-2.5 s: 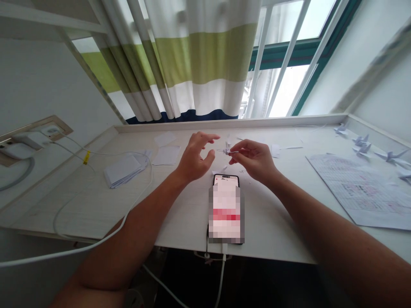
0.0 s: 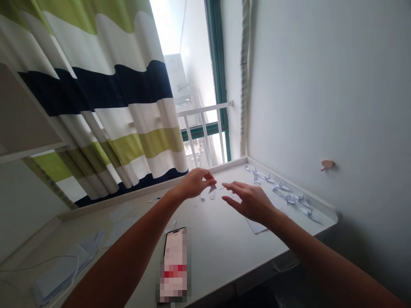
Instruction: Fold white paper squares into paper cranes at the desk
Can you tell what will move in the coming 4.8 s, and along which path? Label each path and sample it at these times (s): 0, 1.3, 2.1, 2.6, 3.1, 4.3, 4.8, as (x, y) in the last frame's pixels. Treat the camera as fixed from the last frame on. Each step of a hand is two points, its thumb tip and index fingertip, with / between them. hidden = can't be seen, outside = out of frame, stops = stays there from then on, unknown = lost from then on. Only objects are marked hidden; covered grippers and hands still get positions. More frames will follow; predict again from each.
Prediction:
small white paper crane: (213, 187) (283, 198) hidden hidden hidden hidden hidden
left hand: (218, 180)/(215, 183) (282, 195)/(282, 196) (212, 184)/(211, 184) (130, 231)/(126, 215) (151, 231)/(150, 218) (90, 261)/(93, 248) (99, 267)/(100, 250)
right hand: (224, 195)/(220, 186) (286, 205)/(282, 206) (274, 201)/(271, 203) (188, 218)/(187, 213) (176, 217)/(176, 202) (135, 230)/(133, 217) (121, 236)/(123, 233)

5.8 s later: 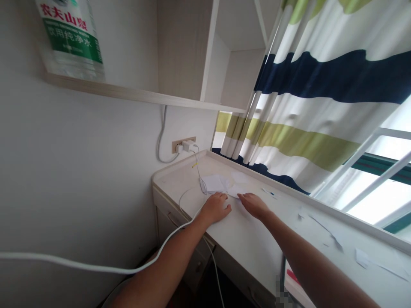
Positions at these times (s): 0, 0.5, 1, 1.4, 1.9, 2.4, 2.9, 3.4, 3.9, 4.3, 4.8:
white paper square: (236, 192) (235, 191) (239, 185) (257, 180) (293, 197) (306, 229) (312, 227) (317, 238) (325, 234) (321, 235) (318, 232)
left hand: (229, 205)/(229, 200) (228, 202)/(227, 200) (227, 200)/(227, 198) (227, 201)/(227, 200) (263, 200)/(258, 193) (308, 224)/(301, 225) (311, 220)/(305, 229) (313, 222)/(306, 232) (300, 225)/(296, 227) (299, 229)/(291, 237) (298, 217)/(295, 214)
right hand: (242, 200)/(237, 197) (235, 194)/(236, 197) (241, 182)/(240, 183) (264, 173)/(262, 173) (311, 194)/(309, 197) (334, 225)/(322, 224) (330, 230)/(324, 231) (334, 231)/(325, 228) (344, 231)/(338, 230) (339, 230)/(334, 231) (333, 229)/(328, 231)

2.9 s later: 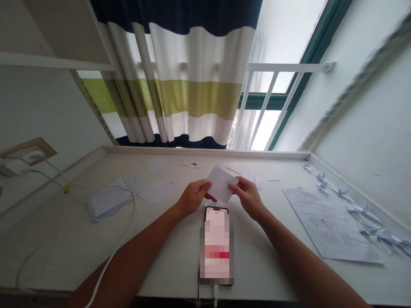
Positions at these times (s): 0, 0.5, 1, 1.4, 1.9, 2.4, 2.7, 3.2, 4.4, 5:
white paper square: (221, 184) (227, 192) (232, 184) (229, 187) (227, 184) (223, 191) (224, 193) (224, 192) (222, 181) (223, 181)
left hand: (214, 181)/(217, 188) (216, 183)/(217, 192) (212, 187)/(213, 189) (212, 191)/(212, 200) (208, 182)/(210, 177) (214, 182)/(212, 181) (212, 182)/(212, 180) (214, 183)/(212, 181) (214, 179)/(211, 181) (218, 185)/(214, 188)
right hand: (228, 183)/(228, 183) (231, 182)/(227, 180) (238, 176)/(237, 176) (235, 178)/(234, 178) (232, 179)/(232, 180) (228, 182)/(224, 180) (231, 182)/(224, 180) (232, 176)/(224, 177) (228, 183)/(225, 179) (229, 183)/(225, 174)

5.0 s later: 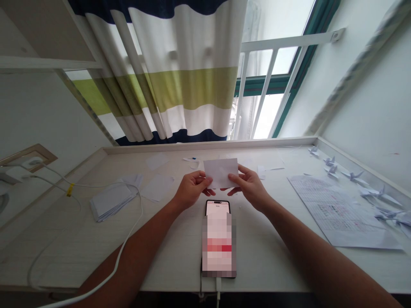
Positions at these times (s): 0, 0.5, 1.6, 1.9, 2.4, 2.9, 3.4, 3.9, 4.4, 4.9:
left hand: (215, 178)/(212, 180) (207, 174)/(212, 176) (210, 178)/(219, 181) (216, 178)/(217, 180) (212, 174)/(212, 176) (217, 181)/(205, 174) (225, 196)/(213, 174) (222, 185)/(225, 180) (223, 187)/(224, 182) (218, 177)/(219, 181)
right hand: (226, 174)/(224, 166) (230, 176)/(225, 176) (229, 171)/(228, 169) (230, 170)/(232, 164) (222, 185)/(218, 183) (224, 176)/(225, 178) (223, 181)/(227, 161) (224, 178)/(228, 161) (225, 176)/(227, 165) (228, 171)/(228, 164)

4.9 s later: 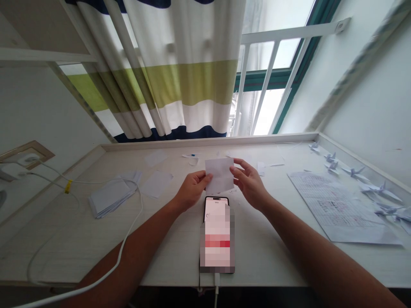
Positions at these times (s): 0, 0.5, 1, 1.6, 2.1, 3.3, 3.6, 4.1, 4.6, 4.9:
white paper square: (220, 175) (219, 175) (222, 179) (224, 174) (225, 174) (223, 173) (223, 174) (223, 175) (218, 168) (210, 171)
left hand: (217, 173)/(218, 177) (214, 173)/(218, 172) (223, 182)/(228, 181) (220, 180)/(228, 180) (227, 194)/(227, 183) (225, 189)/(228, 182) (226, 191)/(229, 184) (219, 178)/(218, 179) (211, 168)/(208, 165) (206, 165)/(206, 164)
right hand: (228, 167)/(227, 160) (235, 162)/(228, 152) (226, 172)/(220, 160) (229, 164)/(227, 161) (226, 168)/(226, 163) (223, 172)/(224, 165) (223, 173)/(224, 165) (230, 165)/(226, 163) (222, 171)/(224, 168) (225, 179)/(218, 165)

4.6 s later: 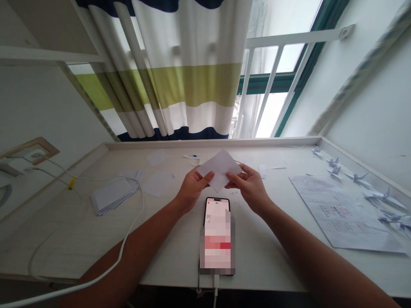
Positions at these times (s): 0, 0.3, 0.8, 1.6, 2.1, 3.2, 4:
white paper square: (220, 169) (212, 172) (215, 175) (217, 179) (217, 181) (223, 191) (221, 197)
left hand: (214, 169)/(210, 165) (209, 165)/(208, 164) (215, 171)/(217, 169) (208, 166)/(211, 171) (209, 169)/(208, 165) (218, 181)/(217, 178) (218, 182)/(215, 185)
right hand: (224, 172)/(226, 169) (227, 180)/(220, 166) (220, 182)/(220, 171) (227, 171)/(228, 172) (228, 171)/(225, 168) (222, 179)/(222, 179) (221, 182)/(220, 186)

